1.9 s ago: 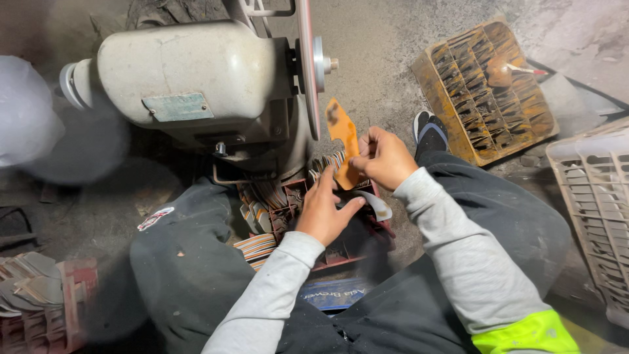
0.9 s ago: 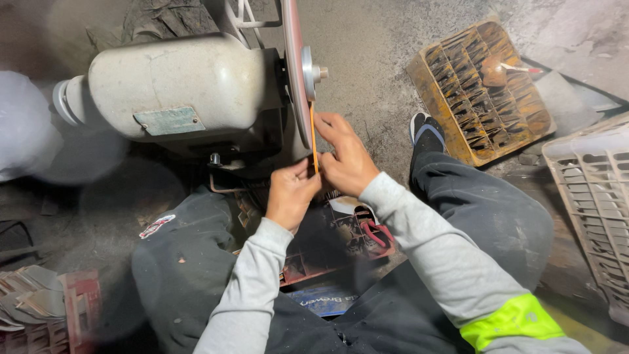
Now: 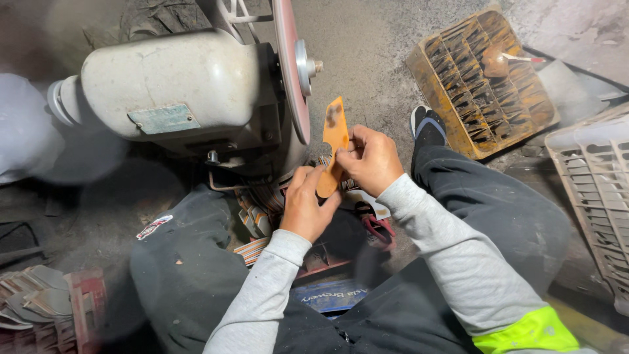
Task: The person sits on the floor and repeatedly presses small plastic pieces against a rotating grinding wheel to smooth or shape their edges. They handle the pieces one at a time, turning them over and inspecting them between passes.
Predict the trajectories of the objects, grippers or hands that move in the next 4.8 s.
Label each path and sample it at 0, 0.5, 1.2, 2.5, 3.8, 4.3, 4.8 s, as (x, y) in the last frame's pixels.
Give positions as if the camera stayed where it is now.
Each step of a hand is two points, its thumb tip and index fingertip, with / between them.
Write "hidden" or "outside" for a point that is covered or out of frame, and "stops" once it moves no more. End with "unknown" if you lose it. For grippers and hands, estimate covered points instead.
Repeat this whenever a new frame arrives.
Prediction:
orange curved plastic piece: (337, 145) (312, 128) (333, 172) (357, 193) (365, 197) stops
white and yellowish curved plastic piece: (362, 197) (362, 197) (362, 197) (325, 221) (339, 197) (327, 127) (334, 154)
left hand: (337, 195)/(323, 164) (321, 161)/(321, 145) (345, 220)/(331, 194) (340, 250)/(329, 225) (337, 228)/(341, 208) (328, 167)/(336, 164) (330, 193)/(325, 173)
right hand: (343, 152)/(342, 142) (328, 133)/(310, 103) (354, 182)/(330, 156) (363, 187)/(353, 175) (358, 162)/(343, 150) (332, 137)/(319, 104) (336, 150)/(317, 130)

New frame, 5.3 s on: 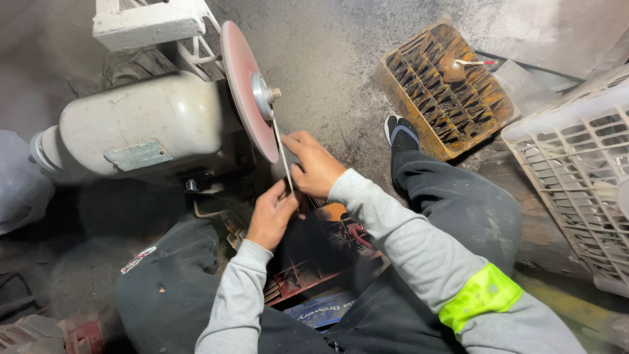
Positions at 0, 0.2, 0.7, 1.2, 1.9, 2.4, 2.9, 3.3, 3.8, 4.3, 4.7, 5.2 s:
white and yellowish curved plastic piece: (283, 155) (279, 151) (287, 169) (304, 165) (305, 170) (288, 149) (271, 148) (293, 178) (279, 162) (273, 156) (282, 193) (278, 160)
left hand: (298, 194)/(300, 181) (286, 179)/(295, 172) (303, 207)/(300, 186) (193, 288)/(167, 259) (274, 259)/(257, 227) (302, 185)/(306, 184) (280, 177)/(287, 174) (316, 224)/(293, 206) (296, 192)/(301, 182) (277, 176)/(287, 177) (300, 226)/(275, 193) (294, 192)/(299, 179)
right hand: (298, 165)/(282, 136) (294, 151)/(277, 117) (297, 179)/(288, 157) (309, 166)/(312, 155) (308, 173)/(307, 161) (301, 155)/(284, 129) (284, 155)/(267, 121) (310, 190)/(306, 176) (289, 164)/(275, 141) (288, 161)/(268, 128) (314, 189)/(293, 177) (292, 165)/(275, 139)

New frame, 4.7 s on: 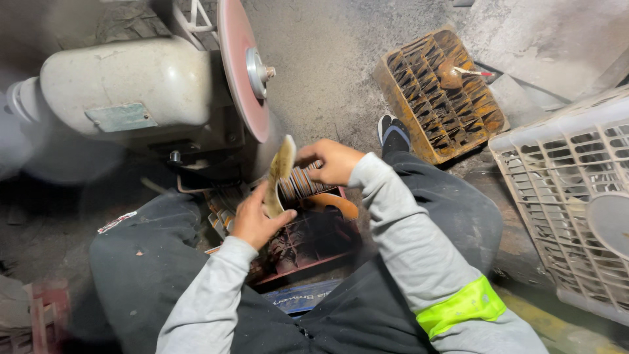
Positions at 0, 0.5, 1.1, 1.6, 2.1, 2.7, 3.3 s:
white and yellowish curved plastic piece: (278, 174) (277, 140) (280, 174) (288, 166) (292, 170) (297, 161) (298, 157)
left hand: (293, 209)/(271, 174) (290, 173)/(296, 162) (295, 210)/(273, 175) (287, 206)/(268, 167) (290, 207)/(273, 164) (285, 200)/(281, 182) (272, 193)/(273, 170)
right hand: (311, 173)/(290, 160) (292, 147)/(277, 118) (310, 172)/(292, 158) (316, 162)/(314, 142) (320, 156)/(311, 155) (331, 145)/(320, 145) (331, 155)/(312, 133)

